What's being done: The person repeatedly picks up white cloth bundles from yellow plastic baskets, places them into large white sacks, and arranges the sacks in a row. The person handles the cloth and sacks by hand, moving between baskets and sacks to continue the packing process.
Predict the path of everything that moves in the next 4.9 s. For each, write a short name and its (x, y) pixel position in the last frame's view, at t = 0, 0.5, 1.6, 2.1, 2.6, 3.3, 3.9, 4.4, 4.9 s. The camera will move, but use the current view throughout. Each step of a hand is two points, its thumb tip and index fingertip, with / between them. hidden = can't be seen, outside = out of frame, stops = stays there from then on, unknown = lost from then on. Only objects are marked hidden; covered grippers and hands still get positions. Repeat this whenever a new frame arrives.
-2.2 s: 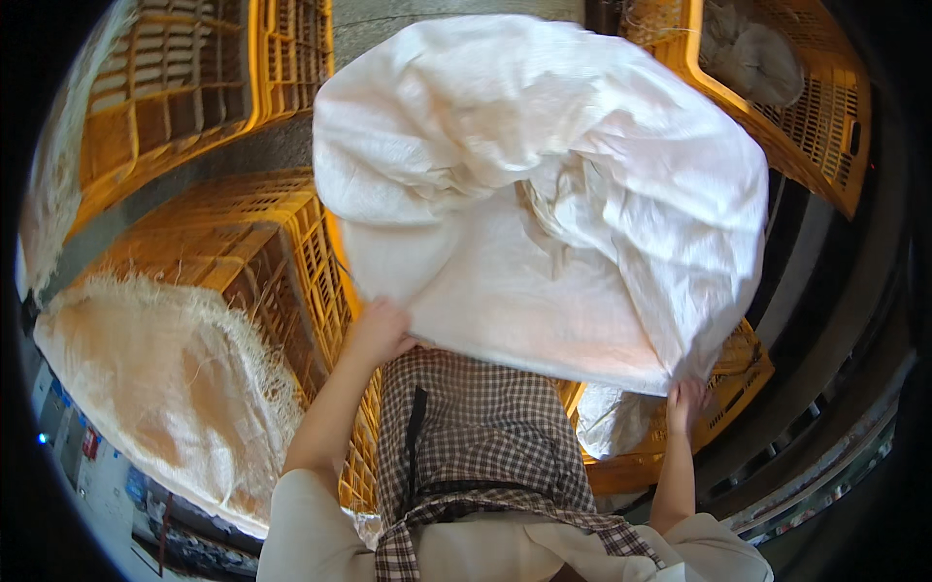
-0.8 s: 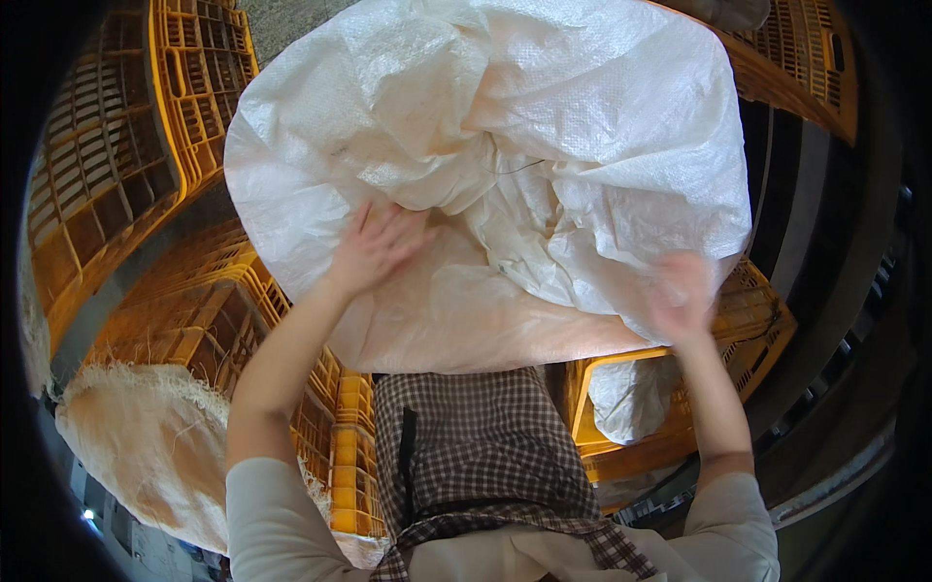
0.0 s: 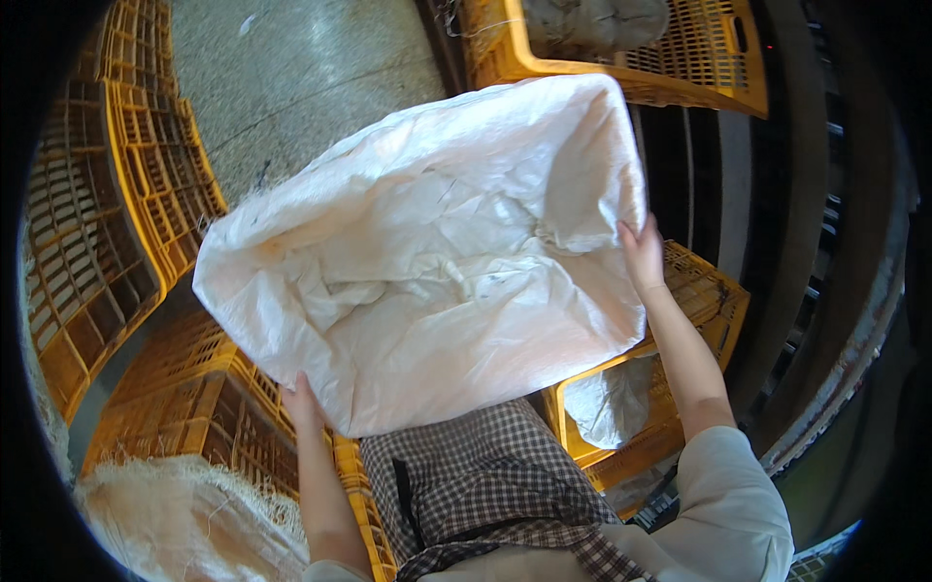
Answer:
white woven sack: (437, 255) (638, 247) (704, 183) stops
yellow plastic basket: (437, 262) (638, 249) (675, 218) stops
white woven sack: (597, 25) (597, 25) (597, 25) outside (426, 48) (395, 55) (367, 122) (472, 84) (497, 65)
yellow plastic basket: (626, 51) (626, 51) outside outside (458, 29) (359, 57) (317, 12) (316, 24) (316, 24)
left hand: (298, 370)/(286, 362) (516, 305)/(509, 292) (282, 320)/(288, 320) (341, 181)/(335, 180) (268, 54)/(259, 59) (190, 148)/(169, 150) (150, 101)/(154, 96) (171, 249)/(172, 247) (320, 112)/(341, 106)
right hand: (621, 223)/(636, 214) (771, 208)/(787, 211) (487, 20)/outside (539, 33)/(555, 20) (378, 98)/(388, 76) outside (633, 50)/(622, 39) outside unknown

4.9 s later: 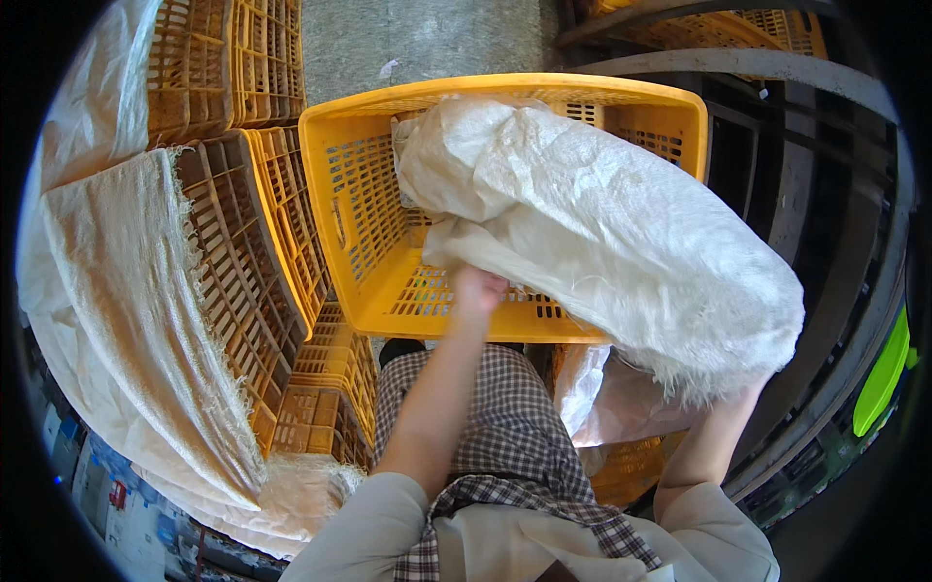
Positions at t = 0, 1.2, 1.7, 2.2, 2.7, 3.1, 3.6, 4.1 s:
white woven sack: (597, 233) (447, 222) (508, 145) (499, 151) (497, 180) (494, 218) (502, 214) (509, 208)
yellow plastic basket: (502, 211) (502, 211) (502, 211) (497, 224) (497, 224) (493, 232) (504, 227) (504, 222)
left hand: (476, 247)/(490, 244) (245, 268)/(252, 228) (294, 91)/(295, 94) (295, 211)/(283, 203) (342, 326)/(349, 308) (362, 355)/(367, 336) (368, 369)/(365, 340) (357, 302)/(326, 297)
right hand: (773, 306)/(764, 282) (681, 307)/(670, 307) (707, 93)/(692, 95) (752, 186)/(750, 186) (617, 293)/(616, 283) (648, 362)/(651, 352) (661, 345)/(679, 334) (659, 326)/(663, 322)

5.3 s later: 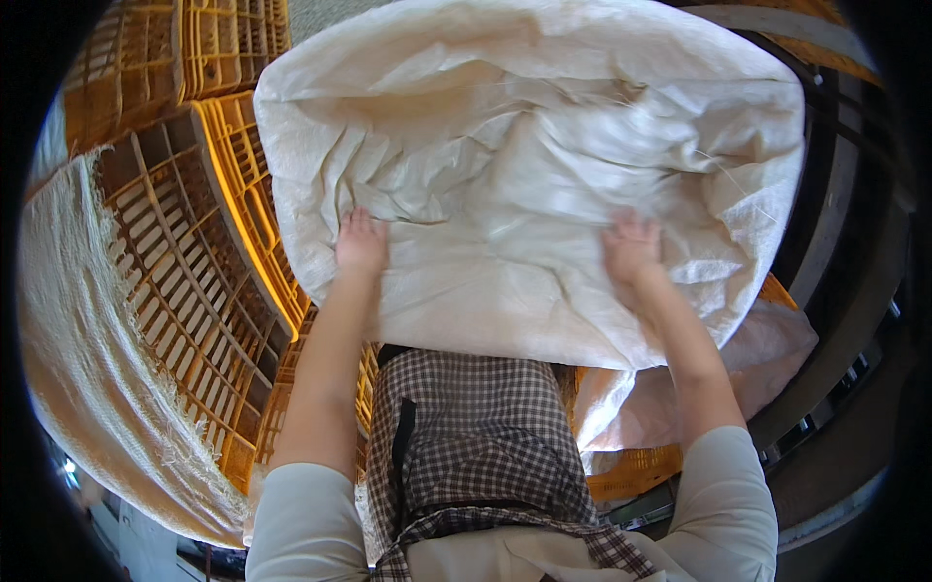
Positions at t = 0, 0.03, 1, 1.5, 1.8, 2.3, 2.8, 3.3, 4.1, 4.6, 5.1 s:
white woven sack: (524, 182) (526, 182) (653, 193) (748, 202) (747, 218) (779, 221) stops
yellow plastic basket: (524, 196) (526, 197) (654, 202) (719, 205) (731, 217) (738, 188) stops
left hand: (383, 240)/(383, 215) (382, 238)/(381, 215) (473, 240)/(475, 215) (655, 242)/(641, 222) (614, 261)/(586, 224) (347, 245)/(350, 245) (266, 134)/(273, 136) outside outside outside outside
right hand: (612, 249)/(613, 225) (625, 254)/(629, 232) (826, 253)/(841, 262) (661, 198)/(701, 157) (637, 200)/(667, 166) (539, 272)/(551, 236) (593, 48)/(591, 35) unknown

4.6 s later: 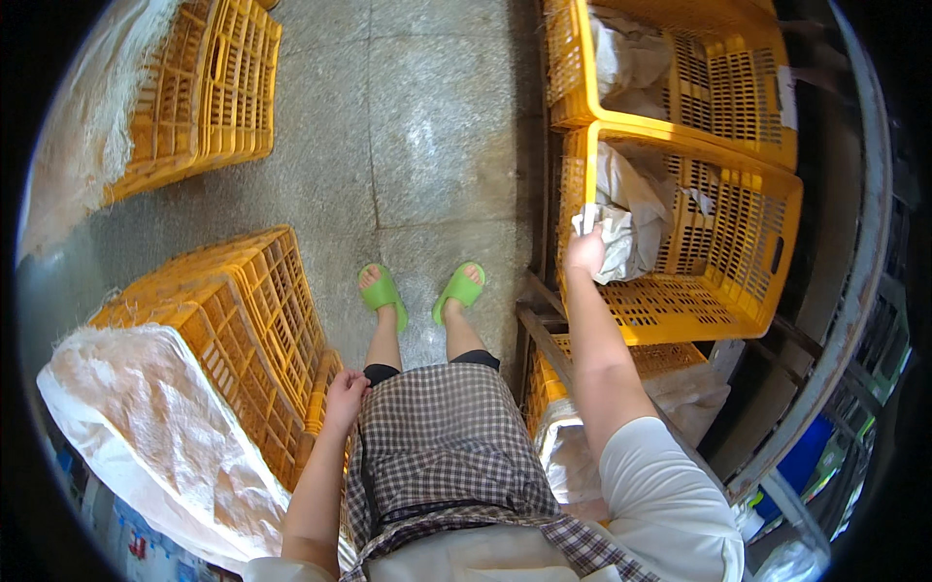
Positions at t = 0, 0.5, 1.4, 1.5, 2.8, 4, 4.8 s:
white woven sack: (629, 211) (676, 226) (467, 219) (465, 218) (463, 281) (516, 252) (512, 154)
yellow plastic basket: (677, 233) (688, 239) (514, 239) (513, 238) (553, 220) stops
left hand: (363, 377)/(364, 376) (419, 360)/(417, 356) (354, 244)/(356, 246) (353, 243)/(353, 245) (481, 388)/(492, 369) (294, 312)/(295, 292) (234, 132)/(243, 132)
right hand: (574, 235)/(592, 229) (635, 245)/(641, 238) (503, 218)/(521, 207) (499, 226)/(510, 216) (507, 277)/(519, 225) (715, 271)/(708, 260) (717, 145)/(725, 135)

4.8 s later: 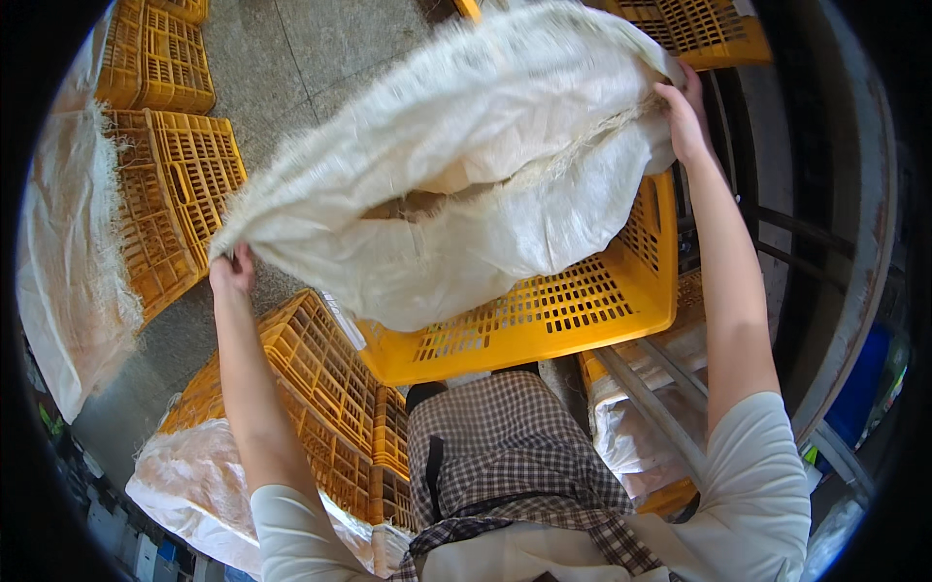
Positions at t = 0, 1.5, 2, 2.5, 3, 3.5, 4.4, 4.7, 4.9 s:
white woven sack: (466, 167) (497, 231) (500, 242) (487, 257) (490, 246) (481, 247) (479, 238) (601, 209) (683, 195)
yellow plastic basket: (502, 240) (502, 240) (479, 271) (479, 273) (489, 259) (483, 252) (481, 244) (602, 217) (671, 207)
left hand: (221, 242)/(229, 237) (377, 323)/(375, 292) (393, 402)/(399, 384) (400, 430)/(398, 417) (401, 399)/(400, 382) (334, 377)/(328, 373) (360, 333)/(354, 320) (455, 304)/(454, 282) (571, 264)/(562, 247)
right hand: (663, 81)/(672, 64) (665, 249)/(649, 225) (684, 318)/(680, 311) (671, 323)/(667, 304) (686, 312)/(681, 296) (731, 243)/(735, 225) (655, 179)/(665, 158) (778, 181)/(801, 181) (714, 122)/(745, 111)

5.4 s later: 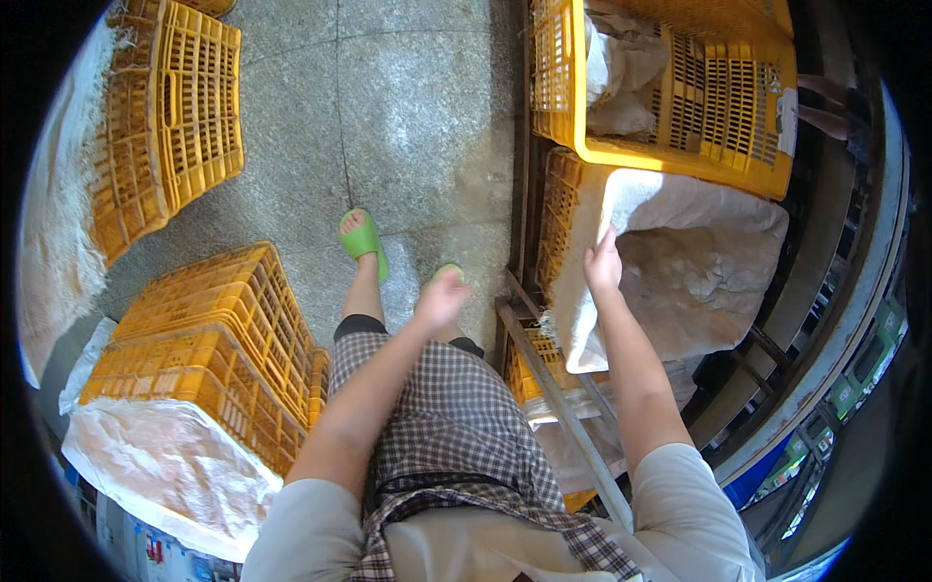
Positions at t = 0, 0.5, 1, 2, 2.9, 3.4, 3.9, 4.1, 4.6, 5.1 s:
white woven sack: (673, 269) (683, 238) stops
yellow plastic basket: (655, 262) (668, 232) stops
white woven sack: (623, 73) (623, 73) (630, 60) (414, 57) (353, 7) (426, 67) (424, 54) (446, 36) outside (456, 30)
yellow plastic basket: (667, 87) (667, 87) (669, 86) (461, 2) outside outside outside outside outside outside
left hand: (467, 290)/(460, 273) (284, 287)/(286, 287) (334, 202)/(334, 202) (289, 15)/(290, 19) outside (281, 9)/outside (163, 51)/(161, 46) (202, 22)/(192, 41) outside outside
right hand: (590, 248)/(612, 221) (576, 187)/(623, 169) (591, 74)/(605, 63) (389, 72)/(385, 74) (400, 25)/(402, 11) (638, 36)/(637, 36) (691, 92)/(693, 81) (719, 65)/(721, 55) outside outside

